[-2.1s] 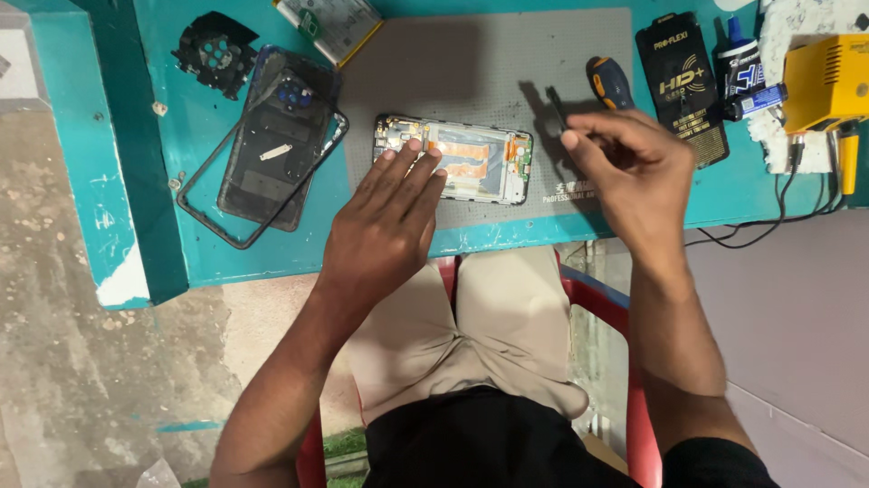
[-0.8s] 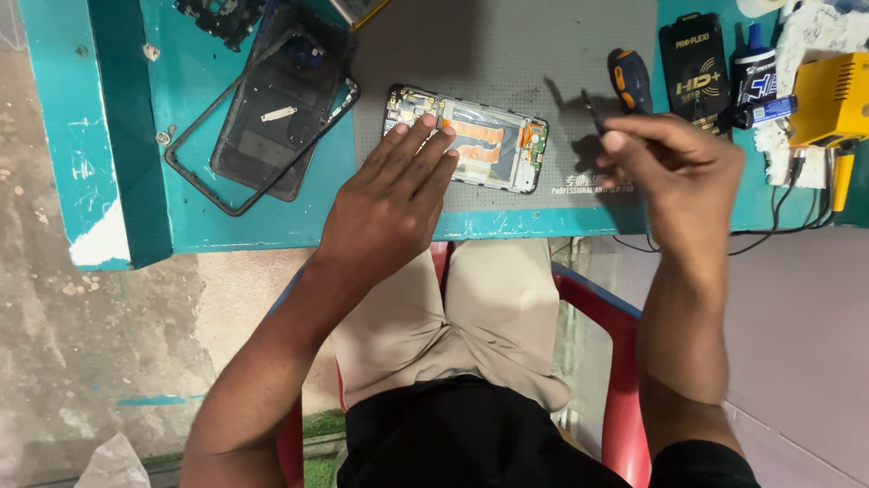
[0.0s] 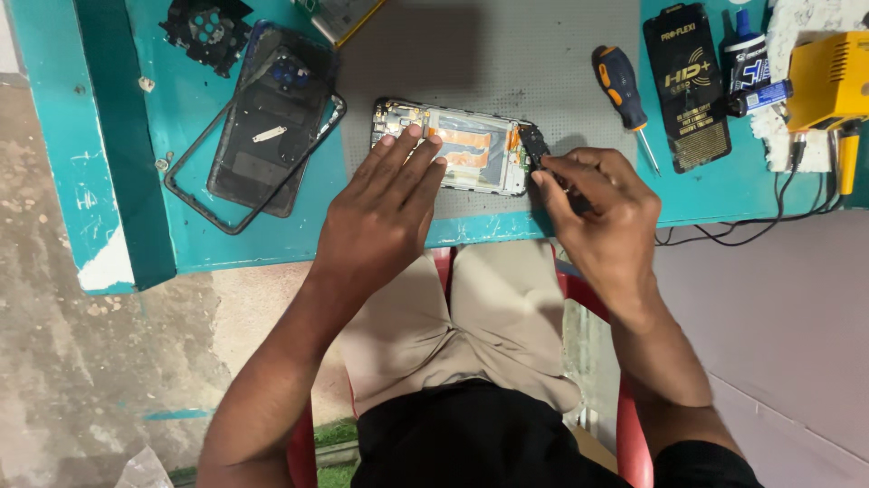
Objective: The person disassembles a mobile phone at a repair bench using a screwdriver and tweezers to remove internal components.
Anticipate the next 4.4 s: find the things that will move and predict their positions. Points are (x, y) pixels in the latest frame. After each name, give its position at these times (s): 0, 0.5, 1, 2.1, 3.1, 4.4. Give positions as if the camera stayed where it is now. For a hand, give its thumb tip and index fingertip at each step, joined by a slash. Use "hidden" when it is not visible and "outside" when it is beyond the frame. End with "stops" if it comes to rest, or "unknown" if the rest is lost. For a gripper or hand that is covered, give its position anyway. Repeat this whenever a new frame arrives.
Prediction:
opened phone chassis with exposed circuit board: (452, 146) (452, 146) (452, 146) (456, 146) (467, 149) (471, 137)
small black speaker module: (538, 152) (537, 159) (570, 99) (563, 76) stops
left hand: (426, 192)/(440, 162) (426, 193)/(440, 163) (434, 188)/(441, 163) (391, 161)/(383, 127) (419, 204)/(381, 117) (411, 190)/(390, 124)
right hand: (539, 178)/(549, 154) (525, 181)/(539, 164) (562, 119)/(574, 99) (507, 209)/(563, 89) (516, 197)/(572, 76) (446, 189)/(441, 156)

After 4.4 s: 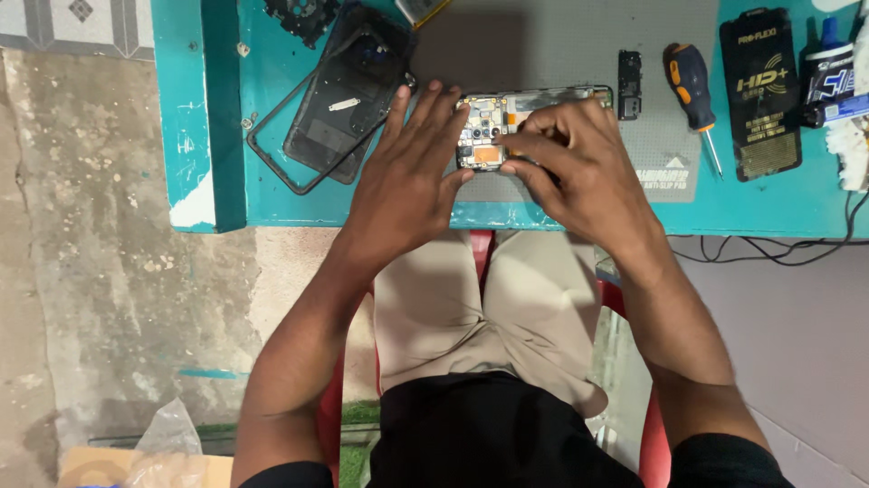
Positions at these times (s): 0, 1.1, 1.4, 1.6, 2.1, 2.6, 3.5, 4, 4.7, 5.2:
right hand: (504, 174)/(504, 141) (513, 142)/(509, 109) (512, 141)/(514, 115) (522, 126)/(515, 115) (534, 121)/(524, 105) (543, 121)/(535, 113) (549, 150)/(526, 142) (544, 149)/(536, 149) (507, 177)/(517, 152) (507, 176)/(522, 160)

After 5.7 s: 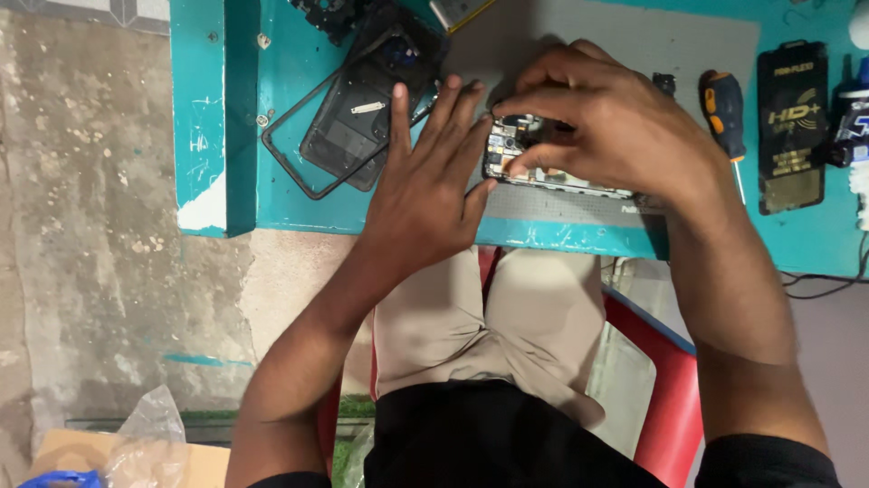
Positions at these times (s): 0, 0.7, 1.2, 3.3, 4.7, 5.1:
opened phone chassis with exposed circuit board: (570, 153) (566, 142) (573, 144) (534, 139) (542, 151) (542, 149)
long metal tweezers: hidden hidden hidden hidden (740, 141) (794, 64)
left hand: (492, 182)/(483, 117) (492, 181)/(484, 152) (495, 180)/(485, 150) (481, 122)/(507, 113) (500, 164)/(509, 157) (502, 159)/(511, 150)
right hand: (521, 177)/(504, 109) (519, 184)/(494, 129) (520, 191)/(498, 106) outside (670, 116)/(729, 106) (695, 58)/(790, 25)

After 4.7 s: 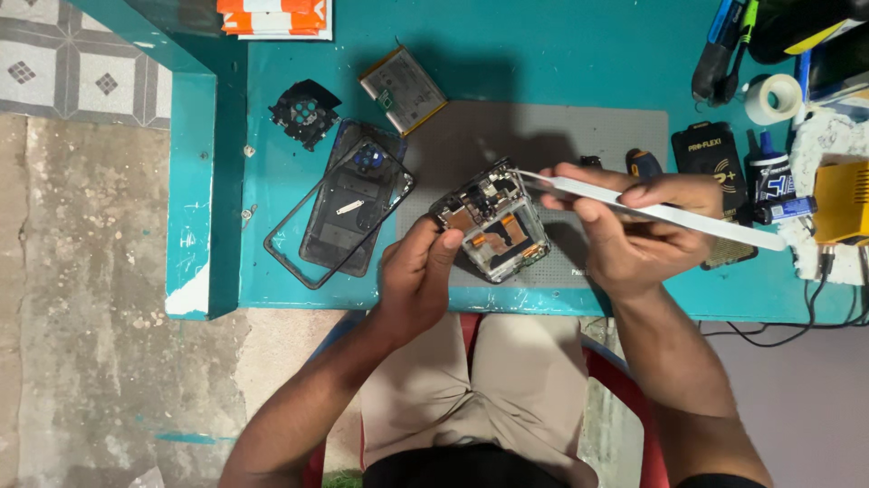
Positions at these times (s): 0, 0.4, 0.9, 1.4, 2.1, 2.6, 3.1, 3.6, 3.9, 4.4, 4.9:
opened phone chassis with exposed circuit board: (492, 221) (490, 220) (480, 211) (484, 211) (487, 213) (487, 207) stops
long metal tweezers: (649, 210) (668, 153) (669, 157) (655, 194) (657, 202) (653, 196) (611, 293) (552, 290) (543, 292) (533, 286) (523, 290)
left hand: (455, 234)/(465, 226) (455, 231)/(466, 221) (436, 216)/(457, 202) (439, 217)/(462, 203) (450, 226)/(466, 216) (443, 222)/(467, 212) (444, 213)/(468, 210) (445, 212)/(469, 206) (442, 210)/(463, 198) stops
right hand: (589, 190)/(635, 181) (594, 147)/(657, 123) (585, 165)/(647, 139) (564, 183)/(638, 170) (564, 177)/(638, 176) (571, 176)/(648, 176) (548, 265)/(586, 261) (511, 262)/(557, 274) (500, 261)/(546, 277) (494, 254)/(533, 272) (482, 257)/(520, 271)

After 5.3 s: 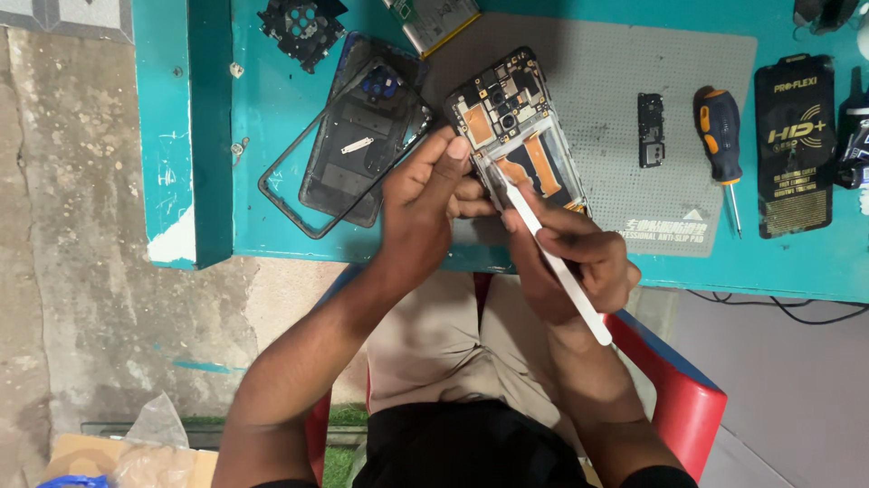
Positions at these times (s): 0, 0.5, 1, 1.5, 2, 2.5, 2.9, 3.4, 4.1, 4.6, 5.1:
opened phone chassis with exposed circuit board: (520, 145) (526, 146) (521, 146) (510, 140) (515, 137) (533, 136) (558, 143) (538, 160) (540, 168) stops
long metal tweezers: (551, 253) (556, 251) (549, 253) (610, 211) (566, 192) (598, 199) (611, 196) (592, 206) (654, 201) (722, 122) (814, 14)
left hand: (456, 144)/(490, 131) (462, 148)/(492, 146) (459, 147)/(489, 141) (439, 131)/(484, 119) (463, 154)/(485, 113) (471, 161)/(494, 112) (445, 153)/(450, 84) (457, 146)/(444, 77) (471, 155)/(460, 88) (470, 159)/(460, 100) (452, 136)/(445, 82)
right hand: (511, 212)/(555, 237) (512, 211)/(558, 231) (507, 219)/(556, 234) (583, 186)/(587, 161) (484, 227)/(550, 146) (530, 209)/(573, 149) (541, 202)/(585, 155) (527, 222)/(568, 172) (606, 181)/(638, 146) outside (565, 139)/(579, 100)

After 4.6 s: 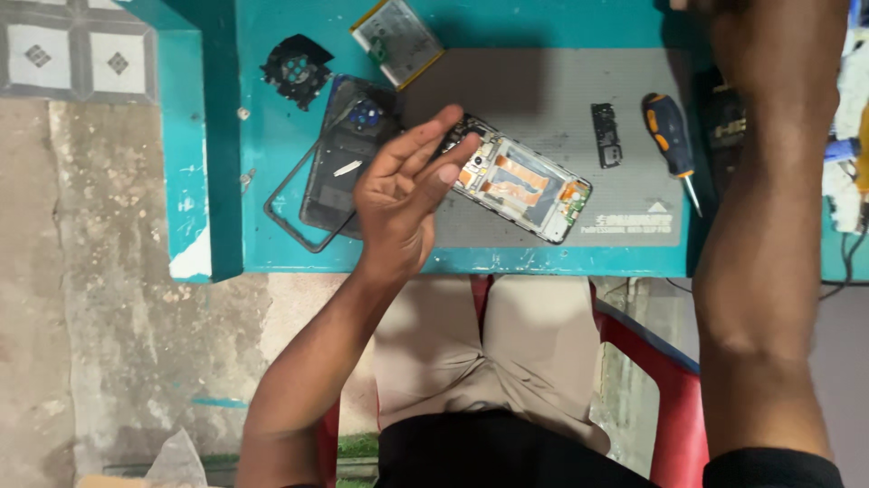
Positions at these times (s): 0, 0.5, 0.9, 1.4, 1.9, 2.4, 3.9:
long metal tweezers: (642, 114) (690, 26) stops
left hand: (449, 173)/(436, 125) (432, 155)/(423, 112) (434, 153)/(427, 113) (455, 167)/(465, 140) (458, 169)/(466, 155) (453, 165)/(461, 153) (362, 145)/(367, 135)
right hand: (746, 9)/(730, 7) (528, 148)/(534, 115) (463, 183)/(467, 169) (481, 172)/(480, 169) (486, 169)/(485, 170) (486, 171)/(482, 170) (477, 172)/(473, 164)

